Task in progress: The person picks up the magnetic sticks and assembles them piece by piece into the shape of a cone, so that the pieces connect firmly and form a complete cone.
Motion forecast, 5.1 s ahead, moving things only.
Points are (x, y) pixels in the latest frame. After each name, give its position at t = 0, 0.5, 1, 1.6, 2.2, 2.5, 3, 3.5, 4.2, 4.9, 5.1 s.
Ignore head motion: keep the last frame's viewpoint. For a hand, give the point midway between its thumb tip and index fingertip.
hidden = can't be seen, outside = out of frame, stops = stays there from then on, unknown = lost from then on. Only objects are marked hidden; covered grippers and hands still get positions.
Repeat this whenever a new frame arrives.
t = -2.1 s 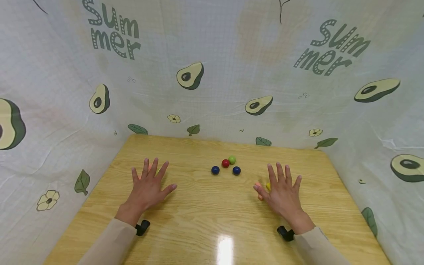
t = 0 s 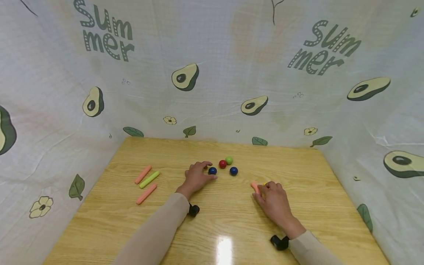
blue magnetic ball: (213, 171) (211, 174) (202, 182) (209, 187) (213, 188) (212, 187) (212, 187) (216, 187) (217, 188) (221, 197) (221, 197)
pink curved magnetic stick: (256, 188) (254, 190) (251, 191) (232, 190) (225, 189) (225, 189) (224, 190) (218, 202) (217, 201) (211, 200) (211, 200)
left hand: (215, 172) (215, 176) (208, 185) (212, 189) (215, 190) (215, 190) (215, 189) (216, 188) (216, 206) stops
right hand: (258, 193) (257, 194) (253, 194) (233, 193) (226, 191) (228, 193) (227, 195) (224, 199) (220, 188) (223, 200) (223, 201)

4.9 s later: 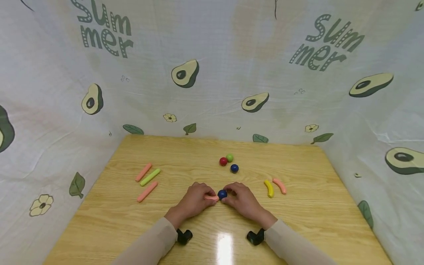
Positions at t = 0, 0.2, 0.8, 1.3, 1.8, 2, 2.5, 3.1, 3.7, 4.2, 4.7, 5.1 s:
yellow curved magnetic stick: (270, 188) (270, 188) (270, 188) (271, 185) (270, 186) (267, 186) (263, 186) (262, 185) (259, 186) (241, 188) (233, 189) (234, 190)
right hand: (223, 197) (223, 199) (240, 190) (271, 185) (273, 188) (269, 189) (265, 186) (263, 186) (258, 188) (239, 190) (232, 191) (233, 191)

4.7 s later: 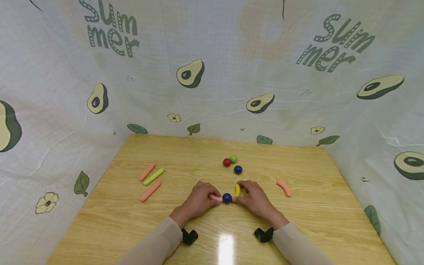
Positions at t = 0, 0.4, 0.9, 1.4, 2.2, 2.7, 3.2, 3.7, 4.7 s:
left hand: (222, 203) (222, 203) (221, 203) (221, 203) (220, 200) (219, 198) (220, 198) (218, 194) (220, 194)

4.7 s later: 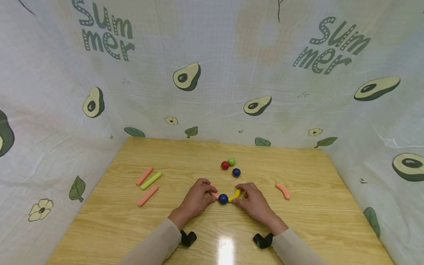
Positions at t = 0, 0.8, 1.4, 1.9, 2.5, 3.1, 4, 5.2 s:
blue magnetic ball: (223, 199) (226, 199) (232, 201) stops
pink curved magnetic stick: (214, 194) (217, 194) (222, 196) (224, 197) (223, 197) (224, 199) (221, 197) (221, 197)
red magnetic ball: (225, 166) (225, 166) (225, 166) (225, 166) (225, 166) (225, 166) (226, 165) (219, 183)
left hand: (218, 198) (220, 198) (226, 200) (227, 200) (226, 201) (225, 195) (227, 166) (223, 185)
right hand: (235, 196) (238, 199) (238, 200) (235, 204) stops

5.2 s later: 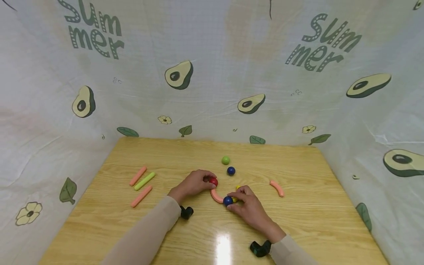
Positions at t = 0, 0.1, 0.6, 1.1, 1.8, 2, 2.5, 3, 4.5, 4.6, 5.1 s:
blue magnetic ball: (228, 201) (228, 202) (227, 202) (230, 204) (231, 207) (231, 207) (230, 207) (229, 207) (217, 207) stops
yellow curved magnetic stick: (237, 198) (236, 199) (236, 199) (238, 199) (240, 204) (240, 205) (240, 205) (238, 206) (230, 214) stops
red magnetic ball: (213, 182) (213, 182) (212, 183) (213, 185) (218, 186) (217, 187) (218, 186) (219, 185) (227, 186) stops
left hand: (217, 184) (217, 185) (217, 185) (218, 188) (221, 188) (221, 188) (221, 189) (222, 189) (222, 193) stops
right hand: (228, 205) (228, 205) (228, 206) (231, 207) (233, 211) (233, 211) (234, 211) (233, 212) (236, 214) (236, 216) (251, 198)

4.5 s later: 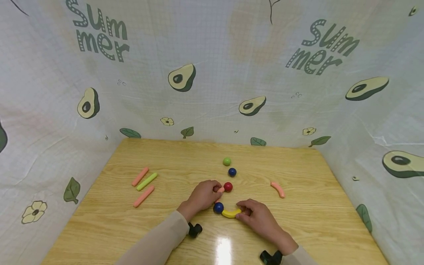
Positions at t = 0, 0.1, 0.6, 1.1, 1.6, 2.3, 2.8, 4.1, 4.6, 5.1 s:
pink curved magnetic stick: (279, 188) (279, 188) (279, 188) (278, 187) (273, 186) (243, 185) (240, 186) (239, 187) (239, 187) (234, 186)
right hand: (237, 215) (237, 216) (252, 198) (282, 188) (277, 189) (243, 187) (242, 188) (242, 189) (242, 200) (233, 219)

